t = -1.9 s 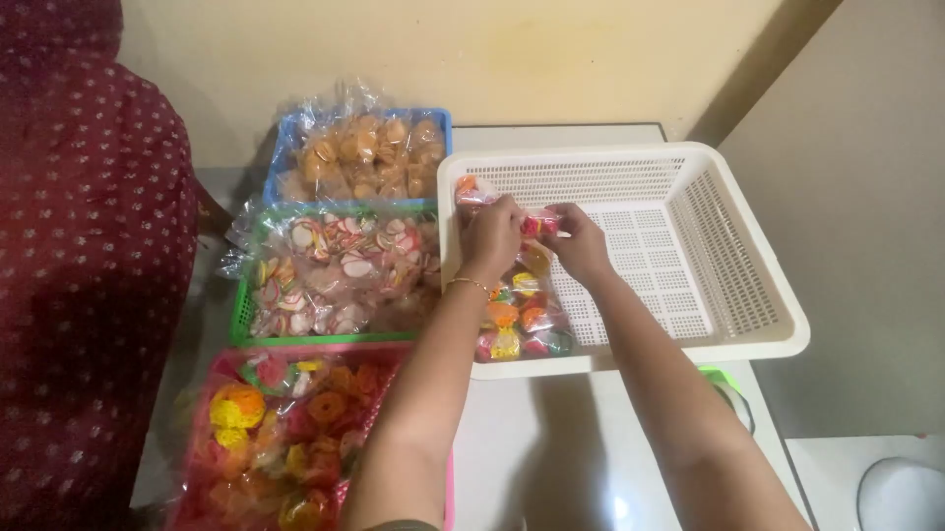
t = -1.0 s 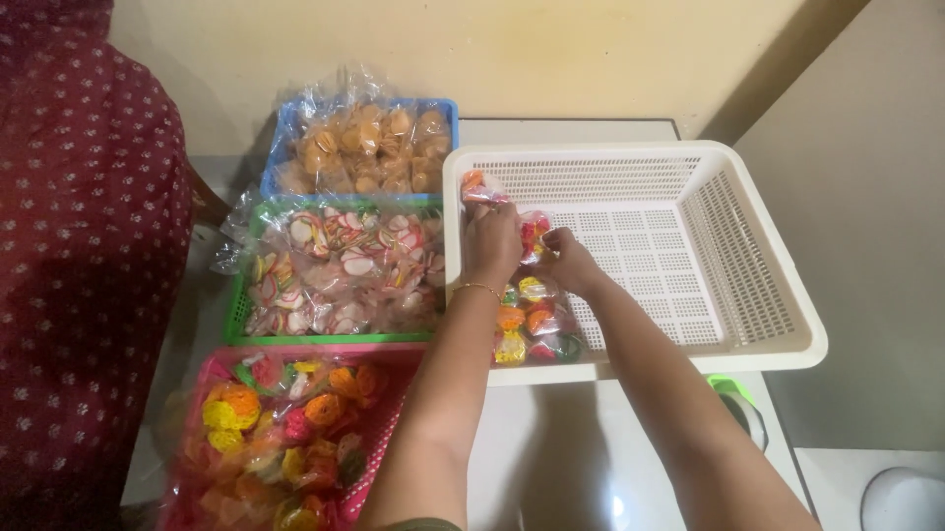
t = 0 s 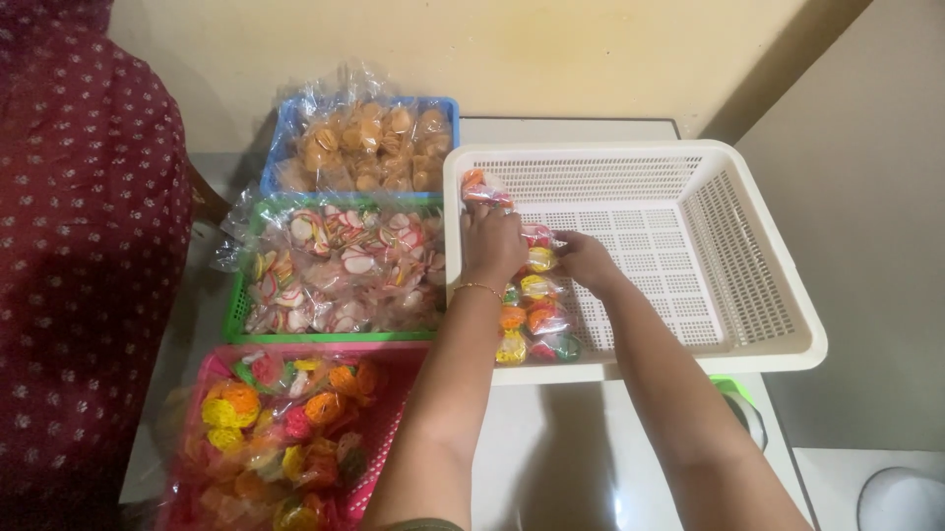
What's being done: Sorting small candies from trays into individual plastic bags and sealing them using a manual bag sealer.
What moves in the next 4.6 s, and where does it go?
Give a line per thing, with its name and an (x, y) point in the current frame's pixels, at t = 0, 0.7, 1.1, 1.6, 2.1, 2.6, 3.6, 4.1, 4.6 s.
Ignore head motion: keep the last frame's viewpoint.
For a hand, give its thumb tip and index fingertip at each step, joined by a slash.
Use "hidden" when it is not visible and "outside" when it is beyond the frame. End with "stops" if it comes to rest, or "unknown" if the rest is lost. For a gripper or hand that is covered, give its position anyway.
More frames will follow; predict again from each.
clear bag of orange, green and yellow candies: (354, 381) (354, 381) (354, 381) (354, 381) (344, 393) (402, 511) outside (528, 527) (523, 516)
left hand: (516, 234)/(515, 230) (518, 223)/(521, 219) (479, 236)/(486, 216) (359, 337)/(361, 320) (368, 342)/(368, 341) (447, 385)/(433, 385) (538, 408)/(530, 399) (536, 410)/(523, 402) (523, 393)/(507, 401)
right hand: (558, 266)/(552, 235) (580, 241)/(582, 211) (594, 223)/(591, 202) (423, 302)/(417, 290) (380, 347)/(382, 312) (473, 391)/(473, 355) (577, 400)/(585, 403) (578, 398)/(587, 397) (535, 384)/(536, 378)

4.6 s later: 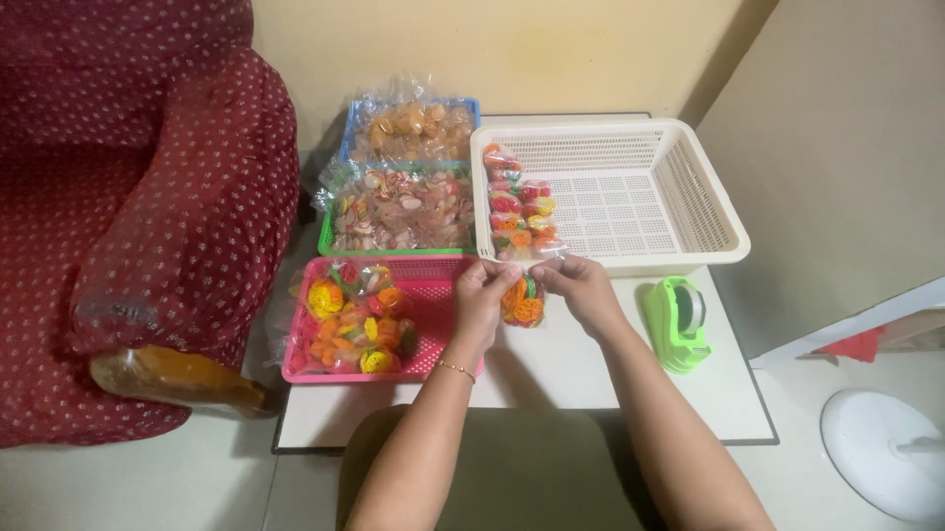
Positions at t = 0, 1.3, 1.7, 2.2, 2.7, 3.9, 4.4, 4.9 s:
clear bag of orange, green and yellow candies: (521, 299) (523, 298) (527, 306) (532, 315) (531, 316) (542, 321) (546, 316) (531, 301)
left hand: (524, 269)/(513, 276) (518, 264)/(507, 274) (529, 274)/(522, 278) (540, 286)/(531, 288) (542, 290)/(535, 289) (546, 288)/(542, 286) (547, 282)/(543, 287) (529, 275)/(529, 276)
right hand: (533, 273)/(535, 275) (545, 267)/(551, 275) (552, 274)/(555, 278) (550, 285)/(550, 278) (556, 291)/(551, 281) (567, 275)/(562, 275) (564, 269)/(560, 256) (545, 261)/(547, 247)

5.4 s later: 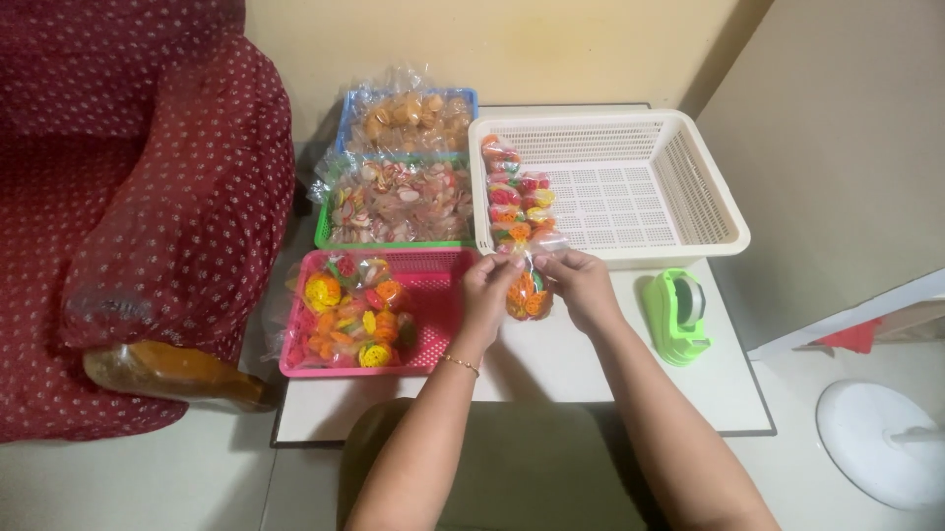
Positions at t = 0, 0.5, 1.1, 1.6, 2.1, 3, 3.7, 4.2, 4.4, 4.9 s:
clear bag of orange, green and yellow candies: (527, 292) (526, 301) (523, 310) (519, 310) (508, 305) (512, 300) (517, 296) (523, 295) (521, 298) (517, 305)
left hand: (526, 258)/(524, 259) (521, 263)/(520, 259) (517, 264)/(519, 260) (511, 264)/(513, 253) (502, 262)/(504, 249) (516, 264)/(514, 244) (528, 276)/(518, 246) (531, 270)/(525, 253) stops
right hand: (538, 263)/(539, 265) (530, 272)/(530, 274) (525, 282)/(524, 282) (516, 278)/(519, 268) (527, 290)/(512, 278) (523, 286)/(522, 272) (523, 272)/(527, 273) (529, 268)/(534, 270) (529, 271)/(534, 271) (525, 269)/(527, 258)

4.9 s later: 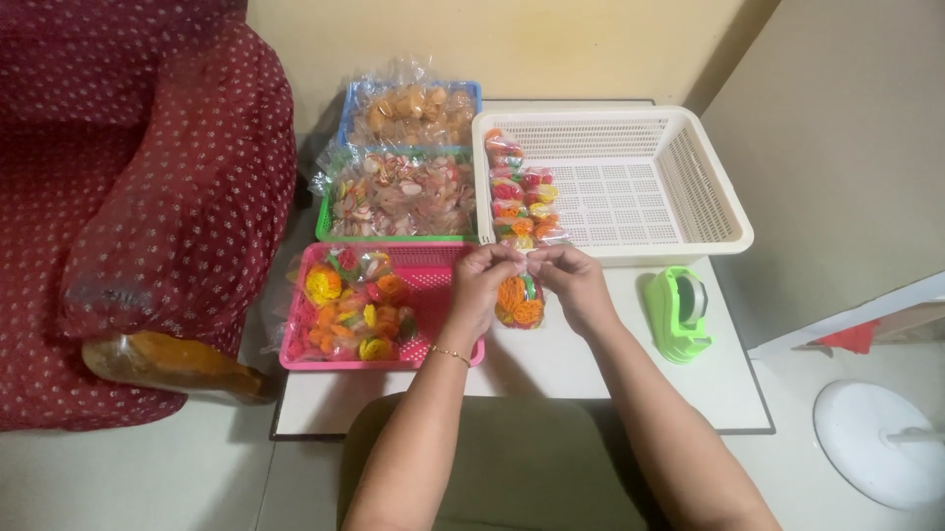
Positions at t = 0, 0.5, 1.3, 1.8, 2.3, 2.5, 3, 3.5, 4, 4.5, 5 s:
clear bag of orange, green and yellow candies: (518, 301) (521, 301) (522, 294) (531, 287) (532, 286) (530, 286) (531, 284) (529, 286) (532, 279) (533, 266) (530, 268)
right hand: (526, 264)/(528, 253) (537, 269)/(535, 264) (527, 269)/(531, 268) (539, 261)/(543, 259) (538, 263)/(540, 256) (537, 264)/(538, 255) (540, 264)/(538, 256) (540, 266)/(537, 266) (543, 261)/(544, 255) (559, 254)/(546, 242) (539, 259)/(541, 245)

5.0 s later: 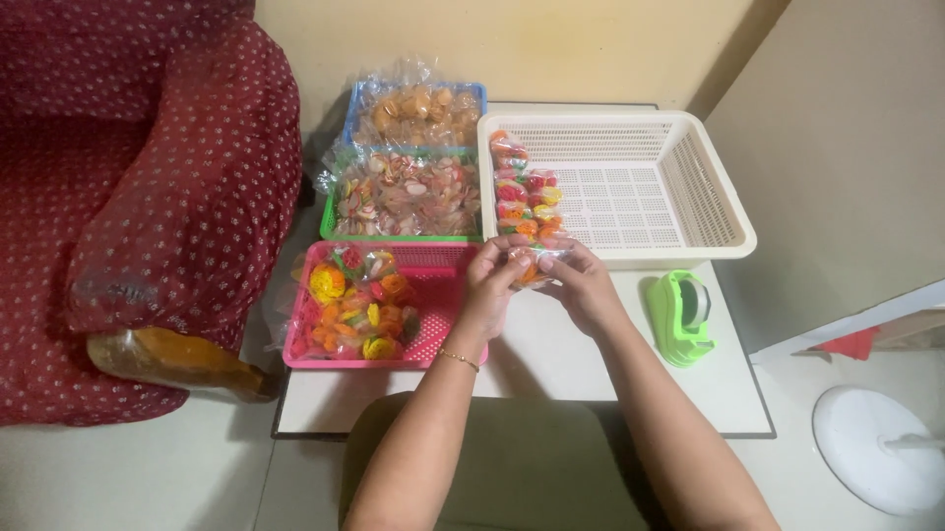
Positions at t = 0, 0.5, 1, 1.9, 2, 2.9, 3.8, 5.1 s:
clear bag of orange, green and yellow candies: (532, 268) (528, 267) (532, 271) (558, 278) (569, 281) (579, 283) (578, 281) (569, 268)
left hand: (532, 256)/(524, 237) (515, 243)/(514, 242) (533, 251)/(523, 247) (556, 265)/(546, 260) (566, 268)/(555, 261) (580, 272)/(571, 262) (577, 267)/(569, 262) (586, 278)/(570, 256)
right hand: (541, 260)/(543, 245) (541, 259)/(544, 249) (540, 258)/(540, 250) (714, 310)/(720, 313) (704, 315)/(714, 323) (703, 338)/(709, 340) (704, 346)/(704, 346) (595, 273)/(618, 248)

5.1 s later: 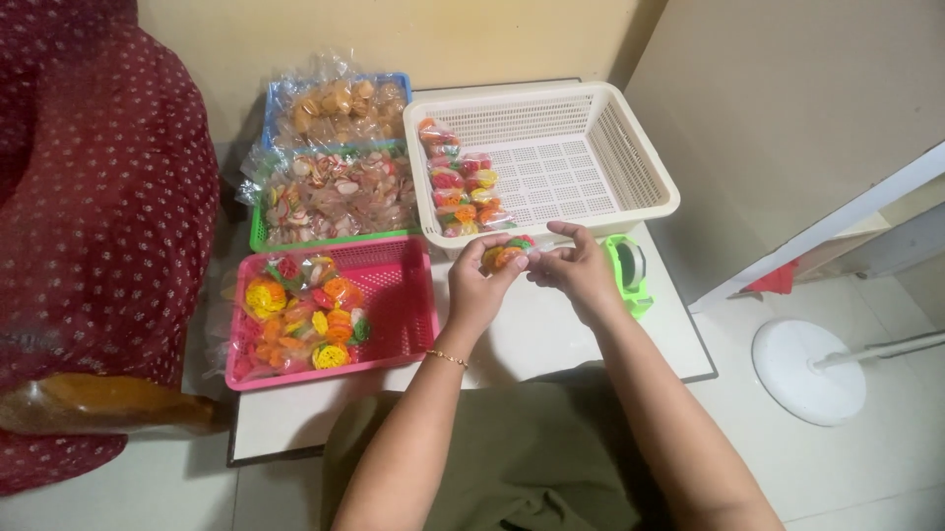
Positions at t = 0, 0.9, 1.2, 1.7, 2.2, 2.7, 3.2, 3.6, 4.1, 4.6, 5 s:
clear bag of orange, green and yellow candies: (509, 254) (472, 239) (470, 233) (495, 232) (478, 249) (474, 248) (475, 254) (490, 238) (485, 187) (479, 167) (479, 170)
left hand: (526, 262)/(509, 242) (462, 227)/(452, 220) (455, 221)/(452, 216) (478, 244)/(473, 227) (490, 254)/(470, 236) (487, 253)/(468, 240) (482, 255)/(464, 235) (488, 240)/(477, 223) (474, 193)/(470, 183) (468, 133)/(469, 165) (471, 141)/(471, 170)
right hand: (534, 256)/(555, 228) (493, 250)/(502, 220) (477, 257)/(492, 227) (476, 254)/(488, 220) (486, 250)/(481, 237) (479, 261)/(478, 240) (480, 272)/(485, 248) (496, 253)/(499, 222) (489, 197)/(498, 180) (481, 175)/(489, 165) (479, 176)/(481, 169)

